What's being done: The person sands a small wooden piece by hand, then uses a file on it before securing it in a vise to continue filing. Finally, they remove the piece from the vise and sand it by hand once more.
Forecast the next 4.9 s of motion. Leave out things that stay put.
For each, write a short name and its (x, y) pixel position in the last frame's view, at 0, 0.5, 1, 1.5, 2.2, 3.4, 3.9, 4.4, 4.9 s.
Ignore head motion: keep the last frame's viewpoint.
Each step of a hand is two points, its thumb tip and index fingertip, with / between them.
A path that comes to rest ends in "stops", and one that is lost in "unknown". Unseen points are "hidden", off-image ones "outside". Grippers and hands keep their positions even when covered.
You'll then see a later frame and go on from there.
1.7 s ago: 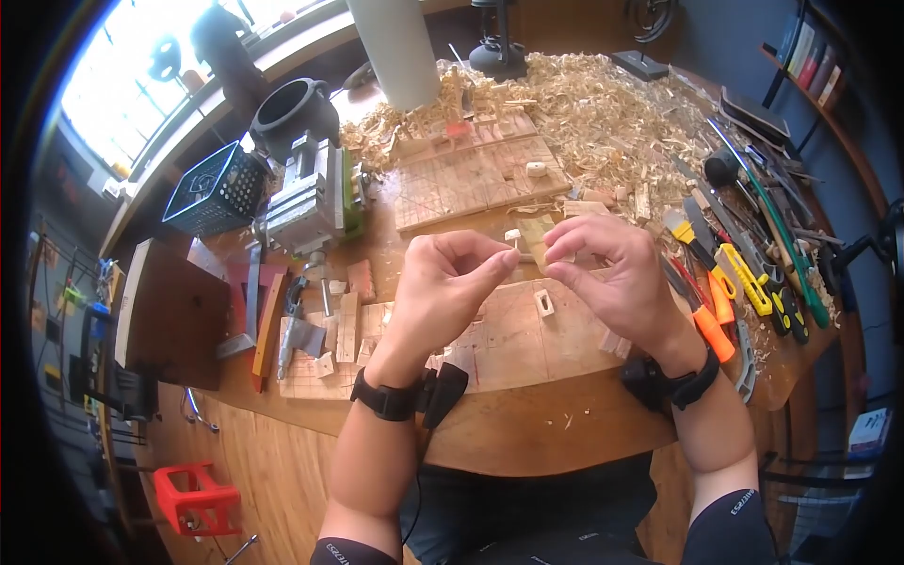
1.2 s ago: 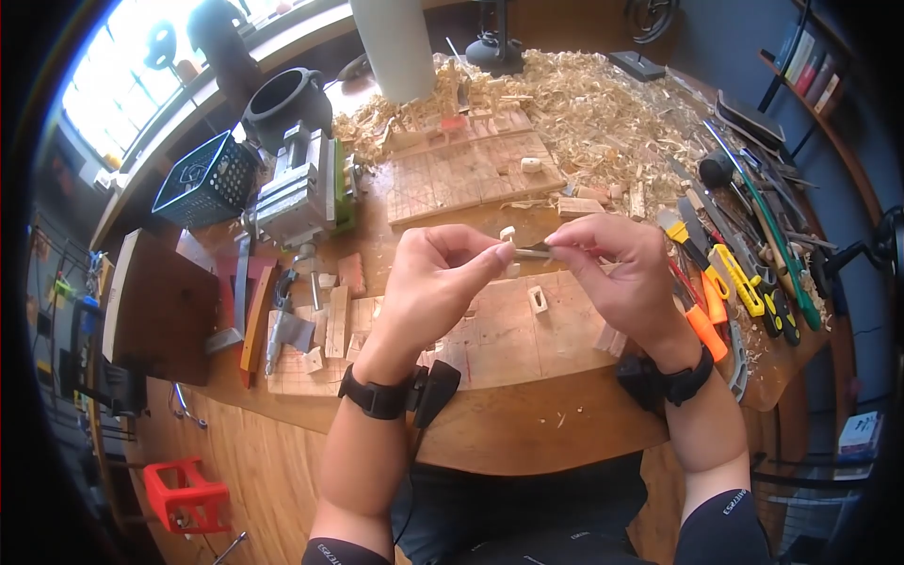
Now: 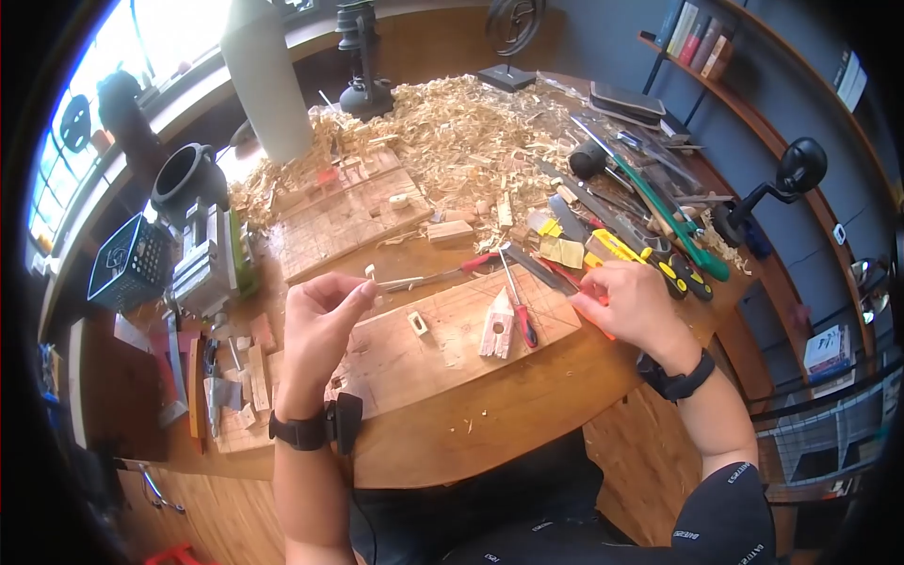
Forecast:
red pencil: hidden hidden (594, 233) (594, 225) (576, 243) (568, 250) stops
pinkish-brown sandpaper strip: hidden hidden hidden hidden hidden hidden (636, 227) (637, 251) (633, 248)
gray-handled scissors: (643, 334) (643, 334) (643, 334) (643, 334) (643, 334) (643, 334) (643, 334) (643, 334) (661, 293)
right hand: (578, 302)/(595, 296) (572, 281)/(581, 277) (593, 263)/(603, 263) (592, 248)/(593, 250) (600, 251)/(598, 235) (622, 270)/(623, 249) (650, 243)/(658, 240) (643, 296)/(651, 286) (657, 296)/(667, 292)

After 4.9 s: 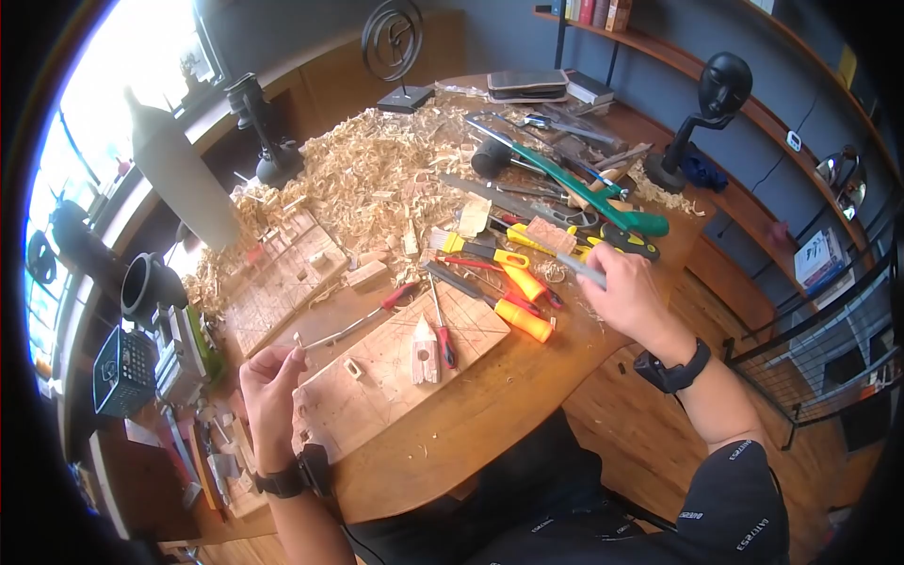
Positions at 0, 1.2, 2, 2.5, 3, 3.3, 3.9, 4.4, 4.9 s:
small wooden piece with thin stick: (299, 342) (293, 339) (286, 338) (282, 336) (285, 337) (301, 338) (305, 340) (289, 339) (290, 333)
gray-handled scissors: (588, 273) (614, 243) stops
orange-handled flat file: (496, 304) (496, 304) (494, 305) (515, 292) hidden hidden hidden (509, 292) (509, 292)
red-handled needle file: (380, 307) (380, 307) (380, 307) (380, 307) (380, 309) (379, 299) (359, 282) (354, 312) (344, 345)
right hand: (584, 277)/(594, 270) (514, 275)/(518, 245) (524, 283)/(542, 271) (525, 301)/(533, 291) (403, 287)/(403, 276) (398, 293)/(391, 285) (387, 261)/(377, 263) (369, 293)/(369, 298) (366, 359)/(344, 340)

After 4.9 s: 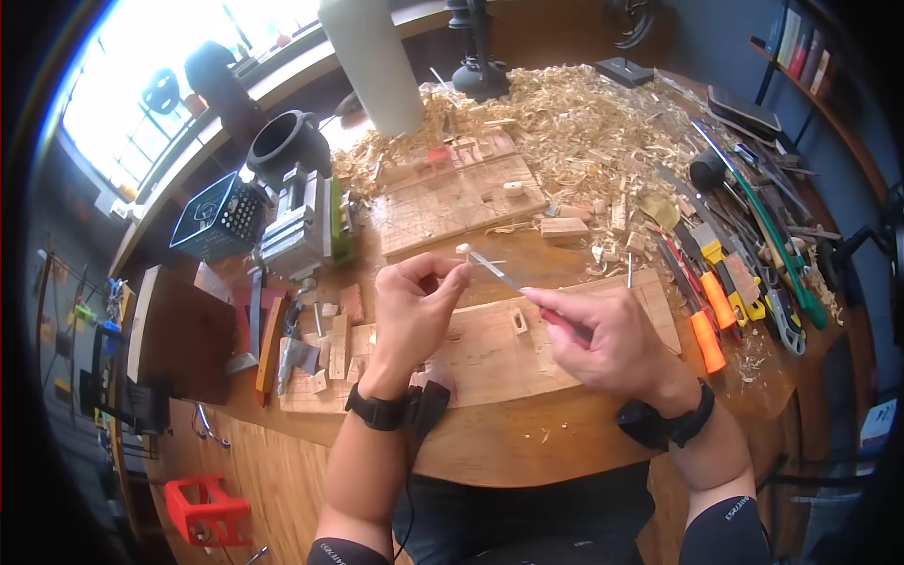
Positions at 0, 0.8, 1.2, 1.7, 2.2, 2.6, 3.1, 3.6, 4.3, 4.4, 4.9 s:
small wooden piece with thin stick: (465, 254) (465, 260) (463, 287) (461, 286) (463, 288) (463, 288) (461, 288) stops
red-handled needle file: (525, 294) (540, 291) (520, 320) (513, 331) (513, 329) (512, 333) (508, 332) (510, 335) (509, 332) (507, 335) (509, 341)
left hand: (464, 265)/(465, 274) (461, 272)/(459, 274) (452, 298)/(447, 302) stops
right hand: (560, 324)/(541, 292) (568, 311)/(549, 290) (558, 339)/(533, 320) (548, 358)/(519, 333) (546, 361)/(525, 332) (542, 361)/(520, 332) (539, 363)/(518, 333) (542, 364)/(522, 335) (539, 371)/(518, 339) stops

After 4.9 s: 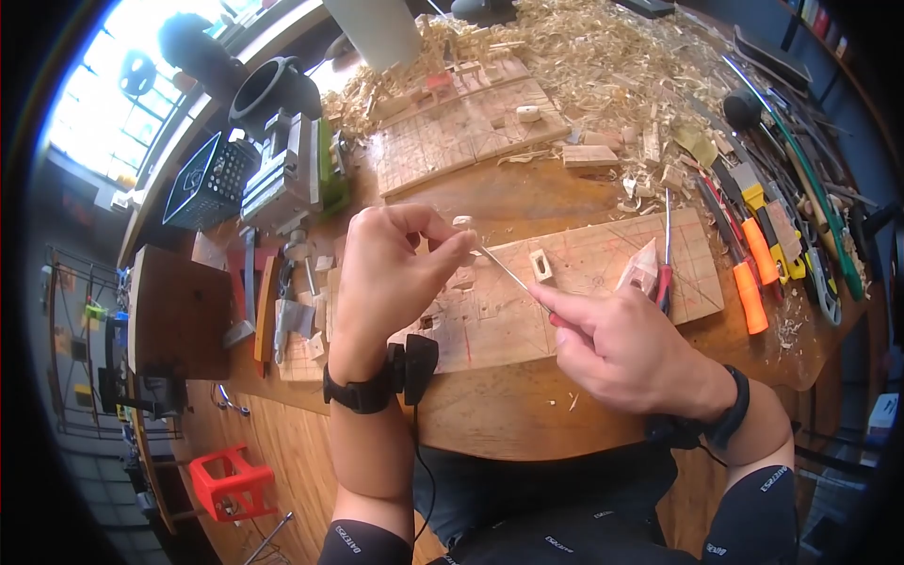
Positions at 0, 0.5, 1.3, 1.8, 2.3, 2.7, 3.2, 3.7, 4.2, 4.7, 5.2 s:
small wooden piece with thin stick: (463, 227) (464, 227) (463, 227) (461, 227) (460, 231) (459, 233) (465, 244) (468, 243) (468, 244) (469, 245) (472, 237)
red-handled needle file: (530, 290) (526, 282) (528, 286) (530, 289) (530, 287) (528, 291) (530, 294) (529, 292) (525, 289) (524, 290) (554, 272)
left hand: (461, 240)/(452, 247) (463, 240)/(454, 248) (463, 238)/(451, 249) (460, 237)/(448, 250) (460, 240)/(450, 248) (456, 240)/(448, 250) (454, 235)/(443, 249) (452, 234)/(439, 246) (453, 232)/(436, 252) (455, 231)/(436, 251) (453, 225)/(435, 239)
right hand: (565, 330)/(541, 291) (567, 333)/(540, 292) (566, 330)/(540, 290) (566, 333)/(542, 295) (566, 336)/(545, 296) (562, 341)/(541, 298) (562, 344)/(541, 299) (560, 343)/(540, 295) (560, 344)/(540, 299) (563, 346)/(540, 299) (604, 291)/(567, 270)

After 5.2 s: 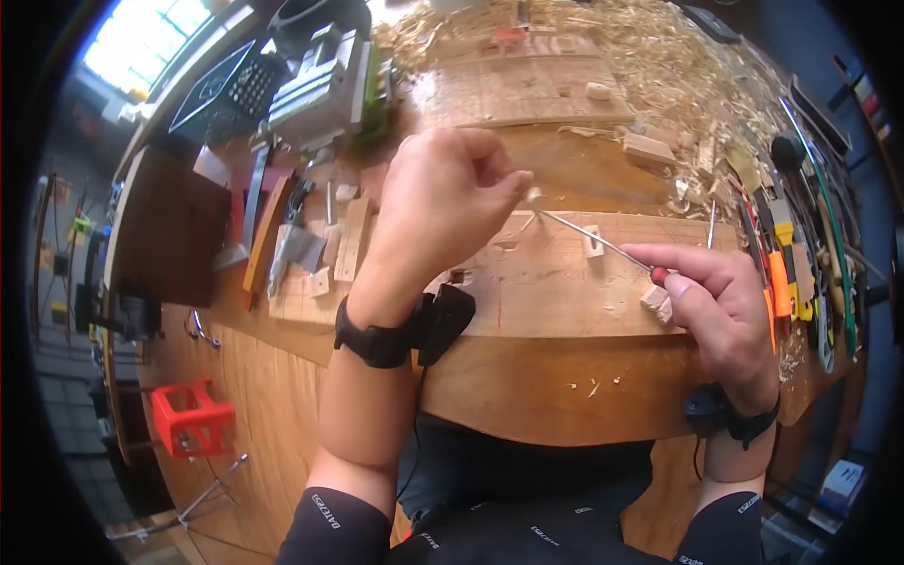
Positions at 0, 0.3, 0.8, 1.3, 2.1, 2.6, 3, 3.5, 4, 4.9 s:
small wooden piece with thin stick: (534, 195) (536, 197) (548, 182) (548, 177) (536, 201) (534, 215) (531, 216) (532, 199) (528, 205) (524, 202)
red-handled needle file: (619, 250) (603, 246) (618, 228) (666, 232) (628, 246) (609, 270) (604, 270) (609, 257) (591, 273) (585, 269)
left hand: (516, 177)/(492, 188) (520, 184)/(499, 188) (533, 184)/(514, 194) (523, 178)/(502, 191) (522, 204)/(498, 216) (519, 209)/(497, 216) (521, 217)/(498, 223) (521, 197)/(497, 206) (518, 211)/(495, 217) (515, 214)/(494, 225)
right hand: (667, 280)/(631, 251) (648, 273)/(616, 243) (660, 260)/(631, 231) (710, 251)/(674, 231) (673, 268)/(644, 241) (648, 291)/(621, 270) (647, 292)/(618, 270) (648, 281)/(621, 256) (628, 330)/(594, 279) (617, 335)/(594, 286)

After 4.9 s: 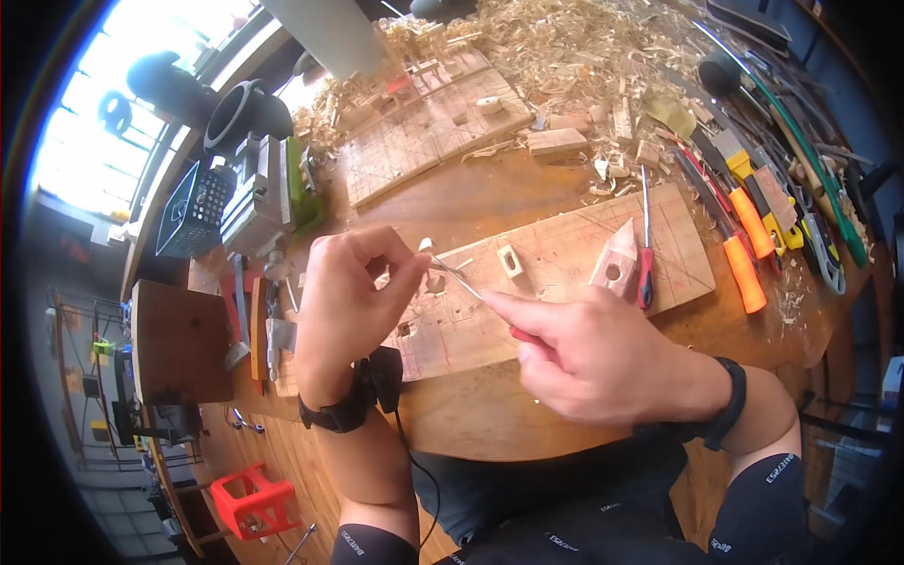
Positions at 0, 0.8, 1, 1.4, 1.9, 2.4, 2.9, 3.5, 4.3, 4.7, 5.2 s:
right hand: (530, 354)/(506, 310) (528, 356)/(506, 306) (528, 352)/(510, 314) (527, 358)/(512, 322) (537, 350)/(491, 293) (531, 348)/(506, 300) (529, 350)/(501, 301) (538, 346)/(499, 296) (540, 344)/(497, 292) (537, 344)/(502, 296) (535, 344)/(494, 294)

